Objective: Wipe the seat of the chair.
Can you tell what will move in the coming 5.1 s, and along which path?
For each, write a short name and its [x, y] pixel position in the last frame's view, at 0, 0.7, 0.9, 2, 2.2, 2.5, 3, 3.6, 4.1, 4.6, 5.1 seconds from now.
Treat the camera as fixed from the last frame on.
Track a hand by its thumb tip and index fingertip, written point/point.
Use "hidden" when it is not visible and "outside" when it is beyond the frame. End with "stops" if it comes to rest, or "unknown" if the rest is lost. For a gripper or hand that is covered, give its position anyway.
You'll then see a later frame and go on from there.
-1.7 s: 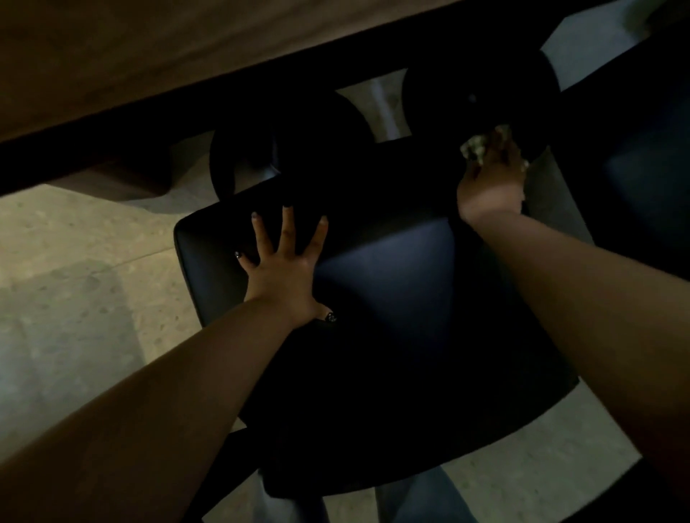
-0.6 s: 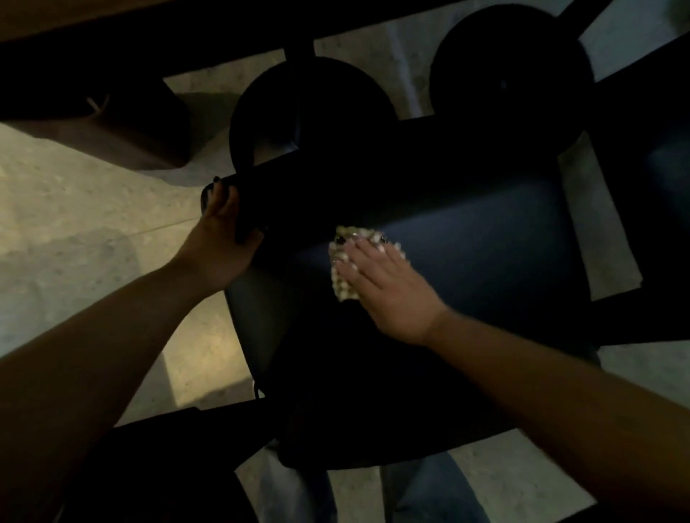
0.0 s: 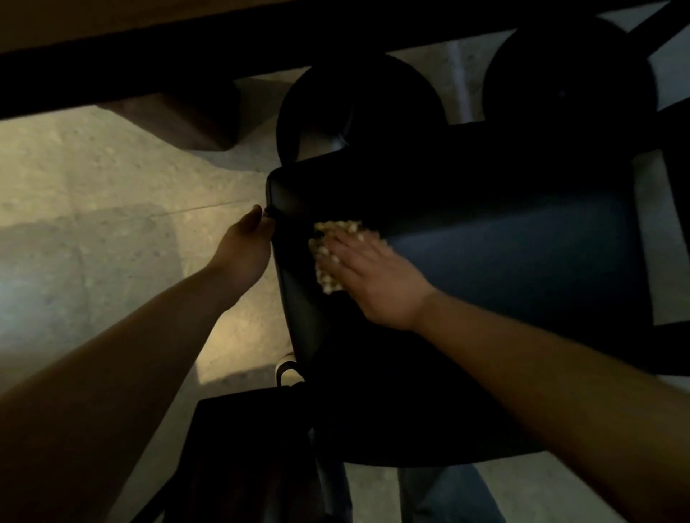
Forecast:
yellow checkered cloth: [345, 253] [351, 186] [333, 331] [369, 372] [445, 211] [405, 293] [609, 203] [631, 272] [629, 408] [471, 434] [603, 393]
left hand: [270, 217]/[268, 210] [287, 257]/[293, 250] [289, 262]/[293, 242] [316, 291]/[342, 233] [345, 294]/[370, 204] [360, 303]/[407, 198] [355, 308]/[408, 192] [456, 289]/[544, 239] [450, 288]/[538, 241] [457, 284]/[532, 225] [455, 290]/[525, 225]
right hand: [354, 283]/[326, 251] [346, 218]/[334, 174] [352, 371]/[314, 341] [394, 375]/[370, 366] [438, 244]/[431, 203] [395, 325]/[375, 287] [583, 230]/[597, 190] [598, 286]/[645, 254] [587, 411]/[640, 418] [434, 407]/[473, 432] [564, 384]/[624, 388]

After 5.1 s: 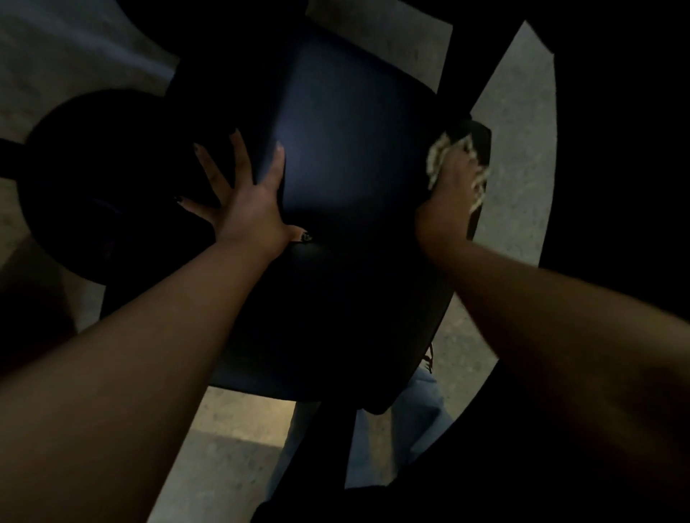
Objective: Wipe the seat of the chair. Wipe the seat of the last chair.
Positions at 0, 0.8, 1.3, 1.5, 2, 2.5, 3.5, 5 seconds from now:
yellow checkered cloth: [456, 169] [372, 238] [414, 100] [337, 202] [344, 92] [360, 58] [287, 269] hidden
left hand: [309, 239]/[283, 144] [308, 237]/[270, 139] [274, 259]/[220, 161] [274, 260]/[187, 167] [251, 272]/[193, 171] [241, 269]/[192, 170] [200, 259]/[180, 176] unknown
right hand: [435, 193]/[461, 150] [360, 268]/[352, 223] [401, 123]/[403, 76] [333, 233]/[311, 187] [336, 101]/[329, 57] [368, 85]/[352, 26] [283, 291]/[240, 253] unknown

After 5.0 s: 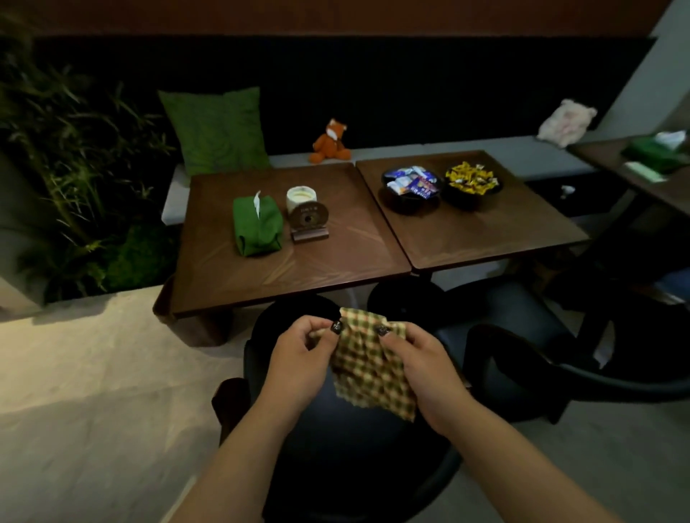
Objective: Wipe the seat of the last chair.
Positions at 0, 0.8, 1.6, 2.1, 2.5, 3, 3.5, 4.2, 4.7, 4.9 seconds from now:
yellow checkered cloth: [371, 363] [533, 416] [540, 368] [635, 494] [672, 494] [564, 416] [636, 380] [495, 324] [427, 333] [421, 338]
left hand: [333, 328]/[341, 327] [485, 369]/[498, 363] [418, 469]/[386, 436] [537, 496]/[511, 416] outside/[654, 398] [542, 379]/[448, 291] [581, 339]/[575, 329] [433, 312]/[433, 312] [397, 332]/[403, 332] [396, 340]/[396, 346]
right hand: [379, 333]/[371, 329] [537, 353]/[529, 364] [641, 200]/[673, 220] outside/[683, 400] outside/[671, 185] [640, 354]/[599, 323] [647, 333]/[654, 268] [500, 311]/[496, 298] [427, 341]/[420, 341] [428, 338]/[418, 345]

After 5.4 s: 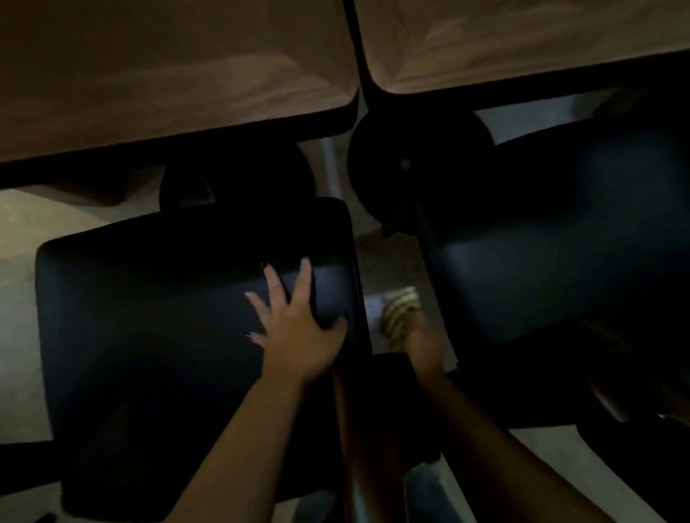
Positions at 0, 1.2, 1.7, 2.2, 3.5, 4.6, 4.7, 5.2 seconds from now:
yellow checkered cloth: [400, 313] [323, 259] [273, 254] [248, 248] [400, 326] [199, 242] [185, 298] [148, 240]
left hand: [345, 316]/[305, 260] [278, 359]/[240, 271] [250, 350]/[179, 286] [209, 351]/[124, 303] [176, 381]/[111, 331] [137, 426]/[88, 341] [122, 412]/[83, 335] [113, 433]/[76, 350]
right hand: [402, 316]/[396, 319] [317, 285]/[297, 258] [269, 266]/[258, 255] [243, 270]/[232, 227] [394, 339]/[400, 336] [185, 266]/[175, 228] [174, 329]/[166, 298] [130, 255]/[141, 228]

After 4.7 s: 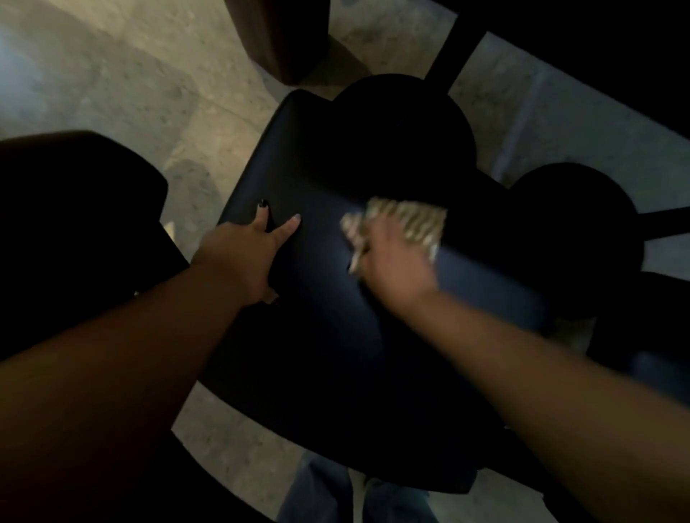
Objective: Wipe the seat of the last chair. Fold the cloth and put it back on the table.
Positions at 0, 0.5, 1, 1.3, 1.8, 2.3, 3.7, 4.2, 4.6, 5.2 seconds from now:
yellow checkered cloth: [396, 232] [398, 156] [375, 145] [325, 130] [431, 210] [424, 228] [570, 295] hidden hidden hidden
left hand: [280, 294]/[295, 202] [259, 307]/[278, 209] [259, 270]/[279, 204] [261, 258]/[282, 205] [260, 270]/[279, 206] [254, 298]/[278, 207] [481, 422]/[593, 374] unknown
right hand: [366, 252]/[374, 219] [376, 158]/[396, 140] [351, 147]/[366, 125] [313, 152]/[304, 123] [413, 227]/[405, 199] [403, 238]/[408, 213] [623, 338]/[576, 266] unknown

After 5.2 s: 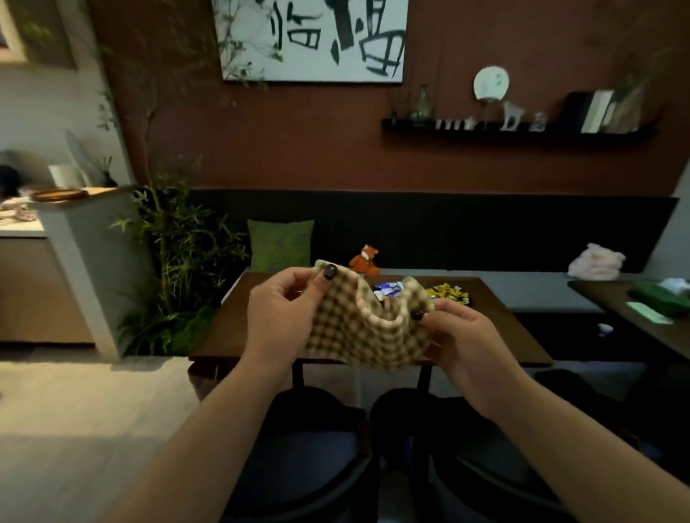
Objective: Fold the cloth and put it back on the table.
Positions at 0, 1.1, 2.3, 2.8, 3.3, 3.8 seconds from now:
yellow checkered cloth: [369, 319] [455, 351] [515, 263] [487, 300] [496, 439] [480, 441]
left hand: [325, 270]/[331, 278] [416, 302]/[467, 315] [438, 224]/[439, 214] [448, 298]/[452, 289] [414, 352]/[413, 352] [435, 351]/[445, 366]
right hand: [416, 320]/[406, 313] [455, 349]/[468, 317] [627, 190]/[605, 174] [546, 304]/[523, 298] [568, 346]/[562, 341] [527, 382]/[506, 380]

